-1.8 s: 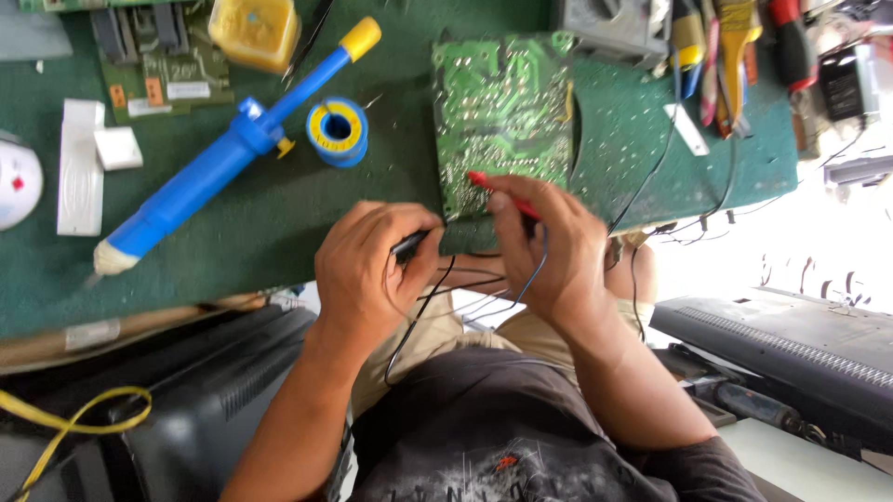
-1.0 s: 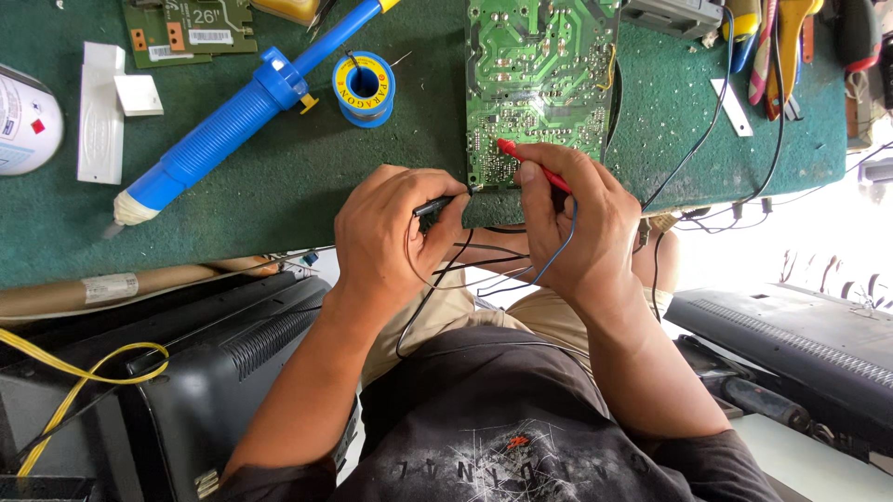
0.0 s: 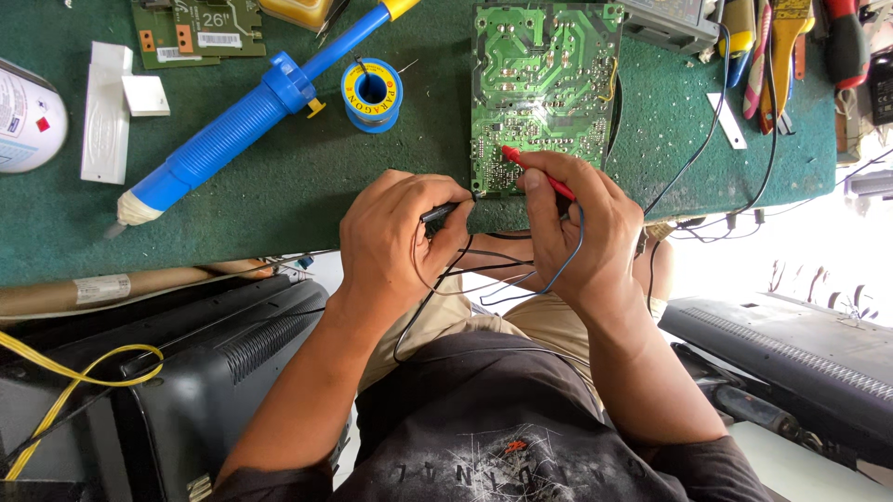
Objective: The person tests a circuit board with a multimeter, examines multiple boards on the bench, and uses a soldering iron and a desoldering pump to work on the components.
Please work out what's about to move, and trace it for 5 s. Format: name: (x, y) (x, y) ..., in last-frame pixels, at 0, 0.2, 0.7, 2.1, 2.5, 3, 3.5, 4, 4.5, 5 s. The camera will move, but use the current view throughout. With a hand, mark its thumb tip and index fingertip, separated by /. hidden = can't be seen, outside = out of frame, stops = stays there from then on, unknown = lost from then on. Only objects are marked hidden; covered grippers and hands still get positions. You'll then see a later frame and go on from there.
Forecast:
red multimeter probe: (547, 179) (547, 178) (546, 180) (540, 180) (546, 178) (536, 174) (534, 172) (619, 249) hidden hidden
right hand: (532, 169)/(520, 159) (532, 171)/(520, 161) (531, 171)/(518, 164) (518, 173)/(510, 160) (526, 170)/(515, 156) (520, 164)/(506, 152) (520, 164)/(508, 151) (657, 246)/(617, 239) (699, 224)/(702, 222) (691, 219)/(686, 223)

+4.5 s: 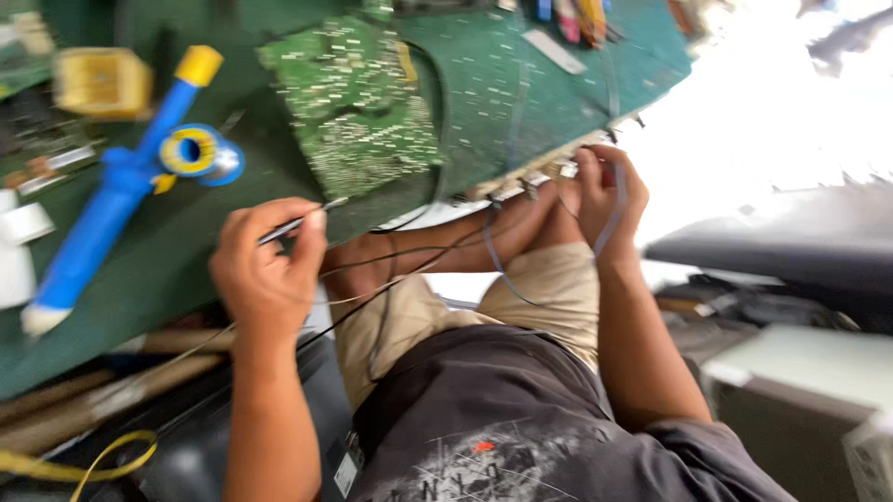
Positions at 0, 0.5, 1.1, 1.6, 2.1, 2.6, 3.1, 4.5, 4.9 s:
red multimeter probe: hidden hidden hidden hidden (518, 260) (518, 136) (486, 129) (383, 153) (383, 153)
black multimeter probe: (290, 226) (286, 225) (285, 227) (286, 228) (279, 227) (275, 224) stops
left hand: (313, 208)/(307, 209) (314, 209)/(307, 210) (302, 213)/(302, 213) (304, 214)/(299, 213) (292, 210)/(296, 211) (292, 204)/(290, 203) stops
right hand: (585, 153)/(589, 150) (583, 151)/(582, 156) (483, 300)/(491, 288) (476, 303)/(456, 290) (566, 180)/(508, 264) (515, 122)/(516, 133) (481, 131)/(484, 116) (369, 151)/(362, 145) (363, 149)/(355, 141)

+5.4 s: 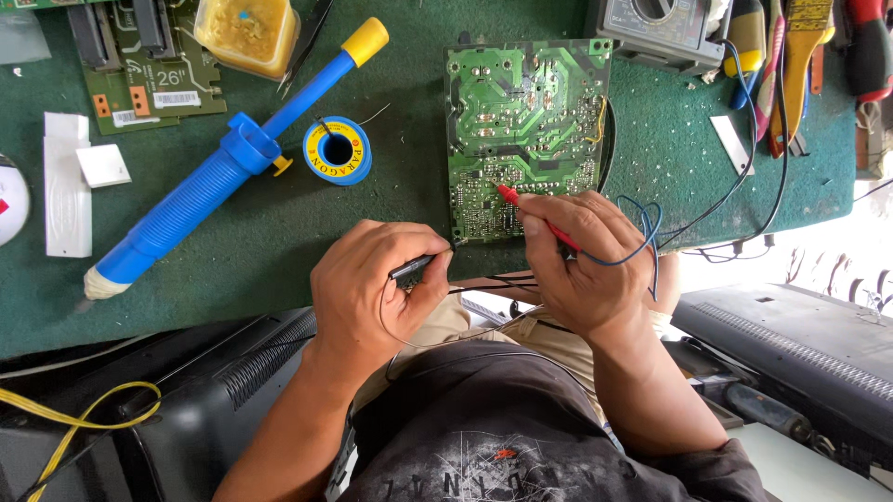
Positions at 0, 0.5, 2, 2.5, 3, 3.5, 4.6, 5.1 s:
red multimeter probe: (547, 226) (544, 232) (671, 389) hidden hidden hidden hidden hidden
black multimeter probe: (413, 265) (416, 266) (481, 367) (370, 269) (385, 263) (384, 266) stops
grey analog multimeter's selector dial: (653, 7) (653, 7) (653, 7) (653, 7) (656, 14) (648, 25) (651, 24) (641, 17)
left hand: (446, 251)/(442, 251) (449, 251)/(448, 250) (511, 359)/(500, 351) (397, 262)/(378, 250) (412, 261)/(399, 252) (415, 257)/(401, 251) (422, 262)/(409, 253) (419, 262)/(409, 254)
right hand: (531, 212)/(520, 201) (528, 218)/(519, 213) (657, 375)/(637, 348) outside (664, 9)/(679, 23) outside/(715, 42) (656, 10)/(686, 28) outside/(686, 21)

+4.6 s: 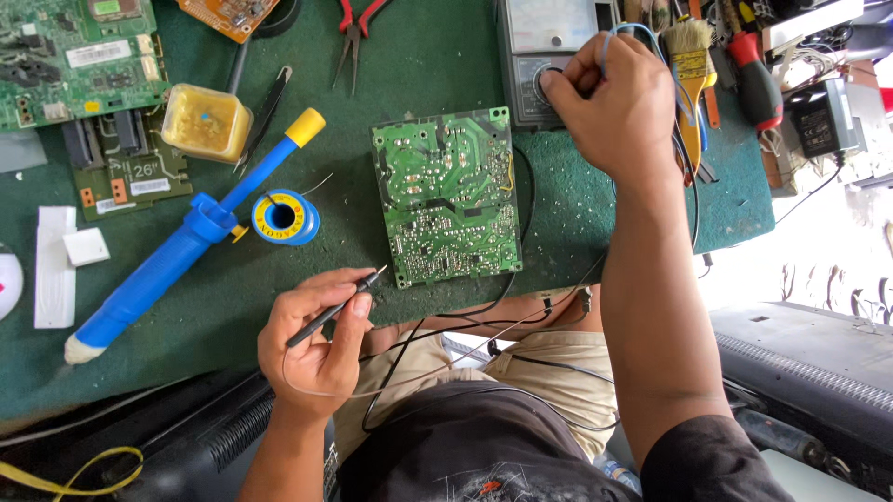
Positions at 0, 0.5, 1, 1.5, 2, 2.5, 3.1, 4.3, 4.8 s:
red multimeter probe: hidden hidden (677, 212) (627, 225) (602, 220) (626, 204) (623, 195) (540, 203) (540, 201)
black multimeter probe: (333, 310) (330, 309) (335, 277) (409, 82) (389, 113) (397, 116) (418, 127) (442, 161) (442, 161)
left hand: (360, 302)/(347, 295) (356, 302)/(347, 296) (362, 275)/(355, 263) (444, 90)/(446, 91) (422, 109)/(423, 106) (424, 113)/(429, 110) (441, 123)/(440, 122) (464, 159)/(460, 159) (465, 160)/(460, 159)
right hand: (554, 74)/(579, 85) (563, 63)/(584, 79) (781, 143)/(674, 142) (736, 222)/(629, 201) (646, 184)/(597, 197) (683, 199)/(627, 190) (622, 195)/(622, 182) (530, 195)/(528, 189) (530, 195)/(528, 190)

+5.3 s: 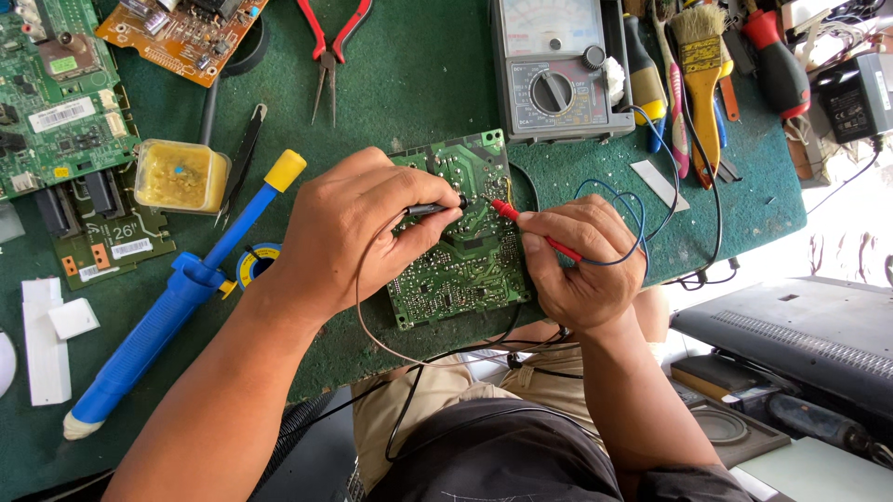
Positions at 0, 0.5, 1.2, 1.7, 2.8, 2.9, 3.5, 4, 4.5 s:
red multimeter probe: (543, 236) (543, 236) (543, 238) (551, 241) (544, 243) (543, 243) (656, 91) (599, 68) (602, 70)
black multimeter probe: (431, 208) (429, 206) (436, 209) (429, 210) (434, 213) (432, 213) (356, 137) (327, 123) (312, 112)
left hand: (456, 205)/(451, 203) (455, 203)/(451, 200) (457, 209)/(449, 207) (452, 203)/(449, 204) (448, 207)/(448, 212) (448, 208)/(447, 212) (376, 143)/(379, 121) (344, 122)/(358, 103) (333, 113)/(340, 105)
right hand: (533, 227)/(528, 224) (533, 228)/(528, 223) (533, 229)/(525, 227) (542, 230)/(531, 228) (531, 231)/(518, 230) (531, 232)/(517, 231) (599, 102)/(616, 72) (555, 96)/(564, 59) (562, 102)/(567, 64)

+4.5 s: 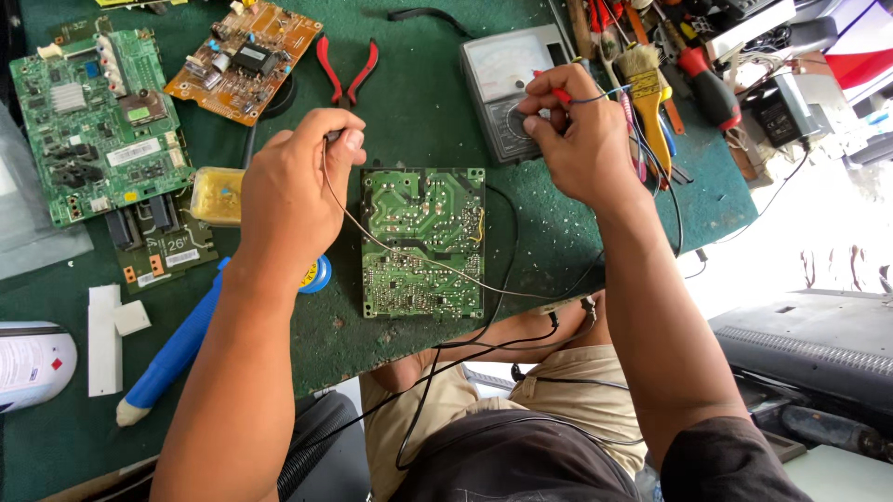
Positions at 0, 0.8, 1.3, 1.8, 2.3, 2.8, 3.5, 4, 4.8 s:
red multimeter probe: (561, 96) (579, 211) (549, 295) (612, 220) (599, 220) (600, 219) (567, 393) (521, 371) hidden
black multimeter probe: (336, 135) (338, 139) (337, 146) (317, 143) hidden hidden (455, 431) hidden hidden
green power supply circuit board: (423, 243) (423, 243) (429, 255) (443, 234) stops
left hand: (352, 135)/(357, 130) (362, 135)/(367, 131) (357, 152)/(360, 149) (336, 143)/(339, 139) unknown
right hand: (533, 123)/(533, 93) (591, 205)/(572, 187) (497, 318)/(537, 291) (611, 224)/(599, 213) (597, 219)/(595, 207) (595, 217)/(590, 208) (557, 376)/(556, 400) (547, 407)/(547, 406) (556, 212)/(547, 217)

